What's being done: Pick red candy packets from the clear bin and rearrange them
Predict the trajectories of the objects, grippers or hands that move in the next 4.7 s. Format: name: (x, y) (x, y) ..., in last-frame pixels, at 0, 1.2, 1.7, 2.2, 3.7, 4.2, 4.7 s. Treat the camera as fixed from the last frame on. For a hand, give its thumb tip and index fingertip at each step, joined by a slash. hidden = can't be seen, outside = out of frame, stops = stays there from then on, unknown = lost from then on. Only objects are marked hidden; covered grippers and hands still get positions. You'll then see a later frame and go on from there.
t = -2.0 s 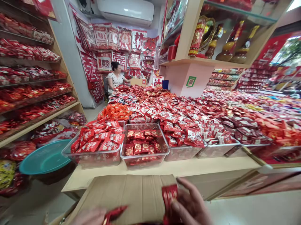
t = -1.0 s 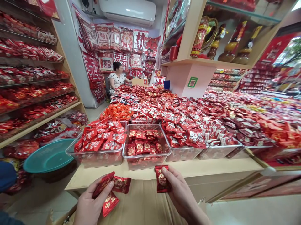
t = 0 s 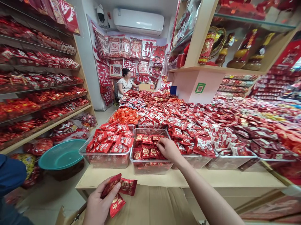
bunch of red candy packets: (118, 193) (121, 188) (126, 190) (130, 191) (126, 203) (127, 203) (125, 208)
left hand: (119, 183)/(117, 177) (127, 179)/(125, 179) unknown
right hand: (159, 143)/(158, 145) (158, 142)/(156, 143) (161, 138)/(160, 141) (138, 175)/(136, 165) (137, 199)/(139, 188) (138, 196)/(140, 188) (137, 197)/(140, 184)

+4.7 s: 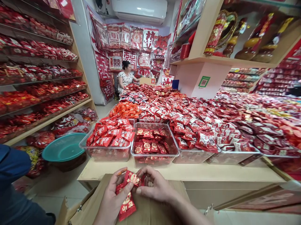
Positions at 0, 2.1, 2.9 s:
bunch of red candy packets: (126, 201) (124, 194) hidden
red candy packet: (133, 179) (148, 133) hidden
left hand: (132, 181)/(127, 169) (127, 183)/(124, 172) (129, 186)/(128, 176)
right hand: (138, 191)/(141, 178) (149, 132)/(147, 132) (149, 191)/(149, 189)

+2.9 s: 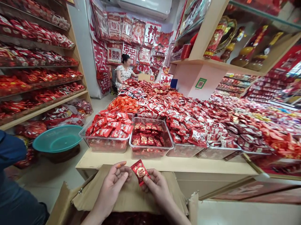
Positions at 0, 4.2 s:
red candy packet: (140, 172) (136, 139)
right hand: (145, 175)/(145, 175) (150, 144)/(160, 153)

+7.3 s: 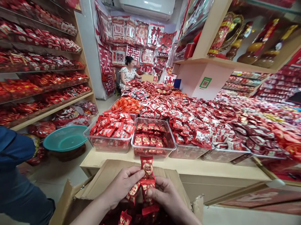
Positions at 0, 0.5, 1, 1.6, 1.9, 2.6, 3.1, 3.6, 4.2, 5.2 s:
red candy packet: (148, 189) (156, 161) (158, 138) (151, 139) hidden hidden hidden hidden hidden hidden
red candy packet: (147, 167) (126, 158) (127, 161) (127, 161) (127, 161) (127, 161) (126, 161) (127, 161) (131, 165) (146, 139)
bunch of red candy packets: (134, 191) (119, 180) (119, 182) (117, 183) (118, 183) (118, 183) (117, 183) (118, 183) (121, 187) (120, 183)
left hand: (144, 170)/(149, 171) (126, 162)/(127, 161) (126, 163)/(129, 162) (126, 164)/(127, 163) (126, 164)/(128, 162) (126, 164)/(128, 162) (126, 165)/(127, 163) (125, 165)/(128, 161) (129, 169)/(134, 164) (126, 168)/(129, 164)
right hand: (149, 190)/(145, 190) (160, 158)/(159, 157) (155, 133)/(155, 131) (153, 139)/(152, 139) (156, 142)/(145, 136) (152, 134)/(155, 136) (154, 136)/(157, 139) (153, 137)/(156, 140) (131, 168)/(130, 163) (150, 136)/(146, 132)

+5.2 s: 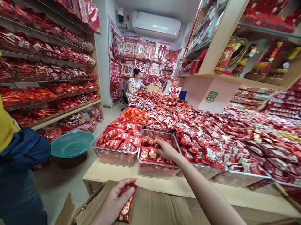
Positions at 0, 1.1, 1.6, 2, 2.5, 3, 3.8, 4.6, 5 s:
bunch of red candy packets: (126, 204) (129, 193) (130, 194) stops
left hand: (133, 187)/(136, 180) (132, 187)/(131, 176) stops
right hand: (157, 150)/(154, 145) (135, 203)/(137, 194) (155, 159)/(148, 151) (154, 152)/(150, 153) (150, 160)/(151, 154) (155, 161)/(151, 154) (154, 150)/(155, 151) (164, 162)/(163, 157) (160, 154)/(161, 153)

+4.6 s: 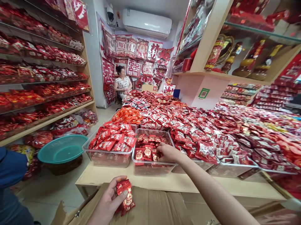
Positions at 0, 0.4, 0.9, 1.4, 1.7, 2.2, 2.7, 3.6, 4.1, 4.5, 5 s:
bunch of red candy packets: (125, 196) (126, 197) (126, 193) (126, 188) (139, 155) (143, 145) (140, 139) (141, 139) (143, 139) stops
red candy packet: hidden hidden hidden hidden (147, 158) (152, 150) (150, 142) (160, 143) (162, 145) (160, 142) (159, 142)
right hand: (159, 161)/(158, 156) (155, 153)/(156, 152) (157, 149)/(157, 151) (161, 145)/(158, 145) (147, 165)/(145, 158) (152, 153)/(151, 148) (153, 152)/(148, 145) (163, 147)/(164, 146) (166, 149)/(166, 148) (165, 145)/(160, 147) (161, 143)/(157, 143)

